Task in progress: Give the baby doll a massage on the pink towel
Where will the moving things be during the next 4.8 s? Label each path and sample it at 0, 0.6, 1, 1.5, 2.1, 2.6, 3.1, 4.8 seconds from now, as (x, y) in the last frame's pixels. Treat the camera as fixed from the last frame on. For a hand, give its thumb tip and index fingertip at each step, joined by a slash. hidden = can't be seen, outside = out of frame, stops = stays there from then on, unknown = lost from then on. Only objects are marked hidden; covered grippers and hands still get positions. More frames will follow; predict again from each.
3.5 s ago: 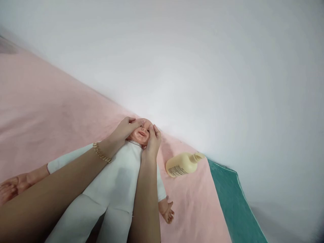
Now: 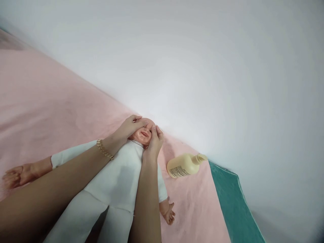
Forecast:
left hand: (148, 121)/(143, 119) (144, 119)/(144, 119) (147, 118)/(144, 120) (146, 121)/(144, 119) (147, 120)/(144, 119) (146, 121)/(143, 119) (145, 118)/(144, 120) (146, 139)/(143, 122)

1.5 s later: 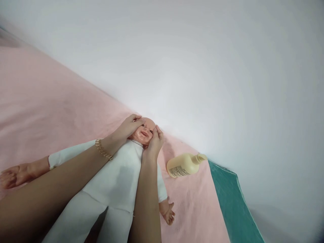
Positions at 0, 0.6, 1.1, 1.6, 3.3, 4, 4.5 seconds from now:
left hand: (146, 120)/(143, 119) (147, 119)/(143, 119) (146, 120)/(143, 119) (144, 117)/(143, 119) (146, 139)/(142, 121) (139, 133)/(138, 119) (138, 129)/(137, 119)

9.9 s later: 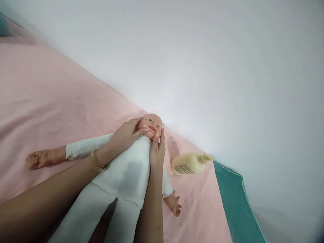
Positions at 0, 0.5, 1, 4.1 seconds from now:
left hand: (148, 127)/(149, 119) (146, 129)/(148, 118) (143, 123)/(144, 118) (121, 129)/(128, 135)
right hand: (158, 132)/(163, 127) (155, 133)/(163, 127) (162, 134)/(163, 128) (115, 209)/(102, 177)

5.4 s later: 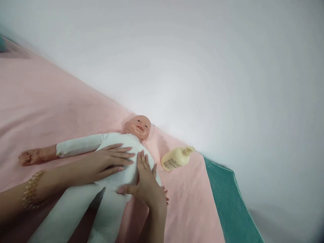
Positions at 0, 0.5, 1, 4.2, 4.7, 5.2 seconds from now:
left hand: (125, 166)/(135, 162) (118, 143)/(126, 135) (120, 143)/(124, 135) unknown
right hand: (115, 186)/(139, 151) (110, 180)/(129, 149) (116, 157)/(131, 141) (125, 185)/(143, 155) (126, 184)/(144, 155) (93, 177)/(98, 157)

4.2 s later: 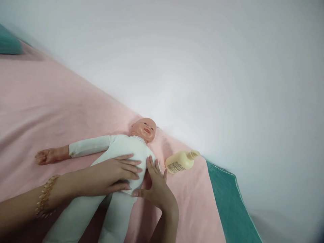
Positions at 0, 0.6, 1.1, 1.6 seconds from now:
right hand: (132, 187)/(149, 157) (133, 186)/(150, 158) (104, 178)/(107, 159) (128, 159)/(144, 145)

